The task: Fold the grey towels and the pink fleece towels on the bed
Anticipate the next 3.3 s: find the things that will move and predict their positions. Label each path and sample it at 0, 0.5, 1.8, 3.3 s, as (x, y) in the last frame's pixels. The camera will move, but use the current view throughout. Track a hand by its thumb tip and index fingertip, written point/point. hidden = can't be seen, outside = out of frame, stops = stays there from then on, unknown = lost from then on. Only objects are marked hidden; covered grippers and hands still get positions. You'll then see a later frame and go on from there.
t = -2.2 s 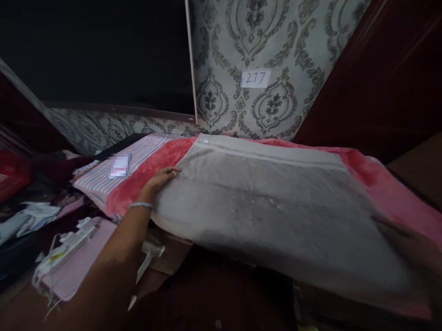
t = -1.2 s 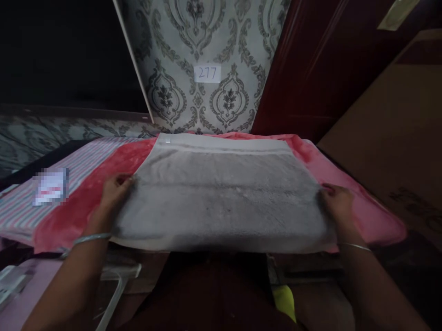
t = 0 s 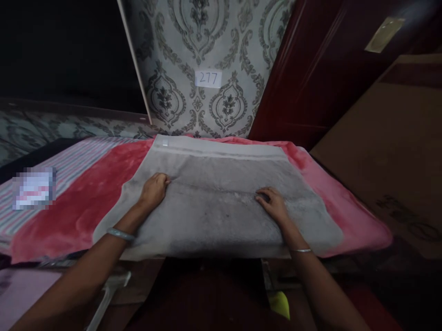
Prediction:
left hand: (169, 182)/(168, 185) (170, 179)/(166, 184) (170, 179)/(167, 183) (152, 185)/(151, 187)
right hand: (256, 196)/(256, 194) (258, 195)/(255, 191) (297, 198)/(287, 192) (312, 197)/(307, 196)

